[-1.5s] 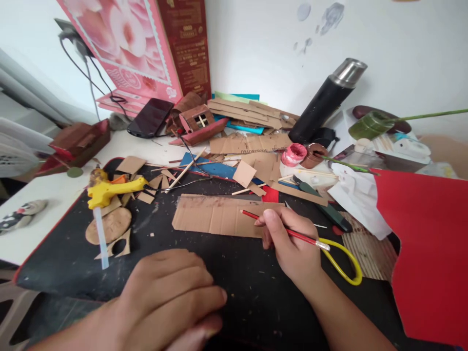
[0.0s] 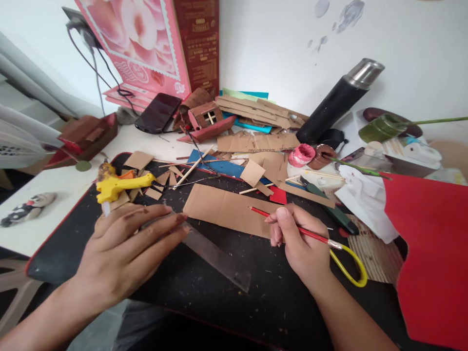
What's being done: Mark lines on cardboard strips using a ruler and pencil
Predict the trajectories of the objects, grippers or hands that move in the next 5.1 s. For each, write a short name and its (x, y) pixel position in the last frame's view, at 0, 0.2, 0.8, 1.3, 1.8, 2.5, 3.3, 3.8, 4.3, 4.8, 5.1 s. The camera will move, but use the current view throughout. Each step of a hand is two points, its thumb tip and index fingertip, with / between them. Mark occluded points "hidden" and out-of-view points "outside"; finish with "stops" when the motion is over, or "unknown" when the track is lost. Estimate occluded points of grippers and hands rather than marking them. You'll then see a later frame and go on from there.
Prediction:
red pencil: (295, 227) (290, 224) (297, 222) (290, 220) (285, 224) (282, 223) stops
clear plastic ruler: (208, 252) (207, 236) (230, 273) (232, 269) (225, 269) (234, 264) stops
wide brown cardboard strip: (234, 211) (237, 210) (256, 224) (264, 228) (271, 229) stops
left hand: (163, 237)/(188, 226) (176, 217)/(193, 212) (202, 249)/(213, 243) (196, 251)/(224, 244) (214, 246)/(234, 233) (229, 264)/(236, 232) stops
right hand: (277, 208)/(266, 224) (275, 205)/(265, 223) (283, 202)/(272, 221) (277, 199)/(267, 219) (270, 206)/(260, 225) (264, 206)/(257, 226) (265, 206)/(257, 227) (263, 208)/(255, 229) (260, 210)/(256, 229) stops

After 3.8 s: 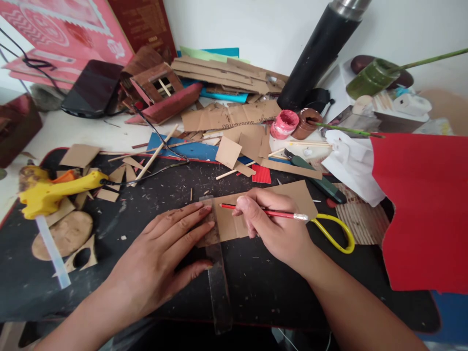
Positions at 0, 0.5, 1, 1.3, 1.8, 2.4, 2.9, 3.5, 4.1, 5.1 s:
red pencil: (264, 212) (263, 211) (263, 211) (262, 210) (259, 211) (254, 213) (254, 215) (263, 230) (264, 237) (305, 203)
clear plastic ruler: (215, 260) (215, 260) (216, 260) (215, 260) (215, 261) (215, 260) (215, 260) (215, 260) (216, 261) (212, 271)
left hand: (207, 259)/(215, 224) (210, 261)/(215, 223) (208, 261)/(214, 224) (209, 259)/(214, 224) (209, 259)/(214, 223) (209, 260)/(215, 223) (209, 260)/(214, 223) (209, 259)/(214, 223) (209, 259)/(214, 223) (225, 247)/(226, 206)
right hand: (238, 195)/(234, 219) (235, 198)/(235, 220) (235, 197)/(234, 218) (234, 199)/(236, 218) (232, 202)/(232, 221) (228, 207)/(228, 221) (228, 207)/(230, 226) (229, 217)/(238, 246) (224, 227)/(237, 260) (311, 174)/(270, 199)

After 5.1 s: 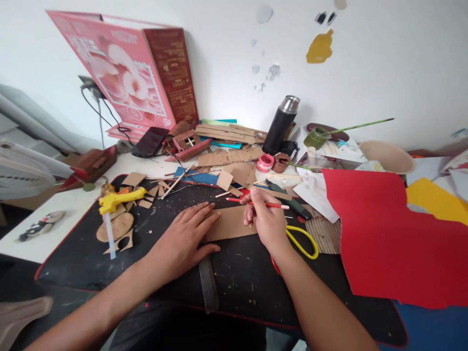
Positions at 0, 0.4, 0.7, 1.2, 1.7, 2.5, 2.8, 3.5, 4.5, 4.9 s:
red pencil: (257, 203) (259, 201) (259, 200) (259, 199) (258, 197) (248, 202) (247, 209) (257, 199) stops
clear plastic ruler: (205, 261) (193, 256) (187, 253) (189, 258) (183, 247) (211, 236) (212, 233) (211, 234) (216, 227) (213, 226)
wide brown cardboard strip: (233, 222) (226, 224) (220, 223) (214, 222) (214, 222) (214, 222) (214, 222) (218, 223) (214, 233) (210, 240)
left hand: (217, 245)/(220, 215) (206, 236)/(214, 214) (188, 232)/(198, 210) (192, 264)/(208, 252) (194, 270)/(203, 263) (216, 233)/(217, 242) (225, 228)/(223, 242) (203, 237)/(219, 215) (208, 251)/(231, 221) (201, 263)/(227, 233)
right hand: (253, 184)/(243, 204) (257, 181)/(245, 202) (257, 179)/(244, 200) (254, 180)/(245, 201) (251, 181)/(245, 202) (242, 192)/(234, 206) (228, 203)/(231, 219) (246, 186)/(247, 205) (254, 183)/(257, 208) (251, 183)/(254, 208)

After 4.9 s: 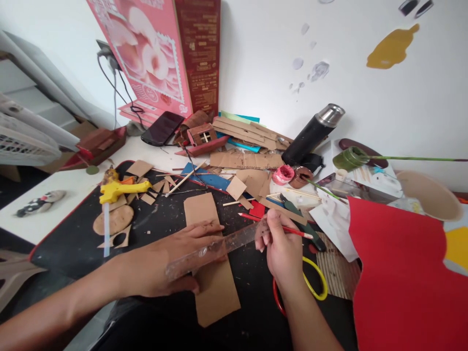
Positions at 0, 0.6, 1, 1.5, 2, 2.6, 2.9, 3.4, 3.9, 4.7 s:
red pencil: (275, 225) (275, 225) (277, 225) (288, 225) (247, 233) (241, 231) stops
clear plastic ruler: (218, 249) (219, 244) (224, 233) (213, 224) (216, 222) stops
wide brown cardboard strip: (210, 255) (199, 259) stops
left hand: (197, 280)/(231, 256) (204, 234)/(217, 230) (198, 241)/(207, 231) (188, 231)/(196, 225) (201, 218)/(207, 219) (203, 253)/(223, 239) (204, 250)/(220, 241) stops
right hand: (270, 208)/(267, 234) (266, 209)/(265, 231) (268, 207)/(263, 227) (278, 207)/(269, 217) (233, 231)/(228, 220) (228, 230)/(224, 221) (224, 231)/(220, 219) (230, 228)/(223, 221) stops

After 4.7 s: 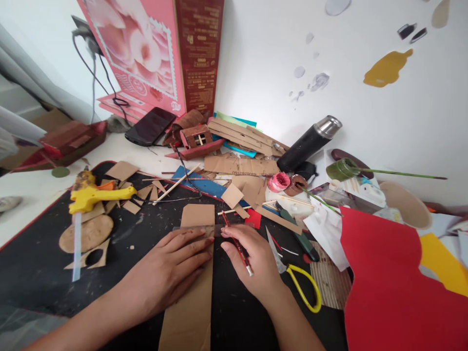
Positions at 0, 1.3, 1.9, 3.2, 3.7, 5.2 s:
red pencil: (237, 244) (234, 242) (229, 247) (225, 242) (230, 242) (231, 239)
clear plastic ruler: (212, 232) (211, 236) (206, 240) (204, 240) (211, 237) (210, 233)
wide brown cardboard strip: (192, 277) (192, 277) (181, 283) (183, 279) stops
left hand: (199, 264)/(215, 255) (202, 287)/(218, 266) (201, 283)/(206, 272) (198, 273)/(208, 268) (198, 276)/(206, 270) (184, 263)/(195, 251)
right hand: (225, 242)/(220, 235) (222, 242)/(217, 231) (216, 249)/(212, 238) (221, 242)/(210, 232) (225, 240)/(215, 231) (224, 237)/(216, 228)

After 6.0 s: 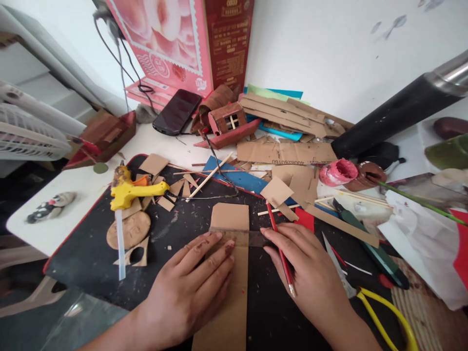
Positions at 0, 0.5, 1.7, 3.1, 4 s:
right hand: (269, 243)/(260, 232) (270, 242)/(260, 231) (270, 247)/(259, 235) (270, 245)/(259, 234) (252, 236)/(241, 246)

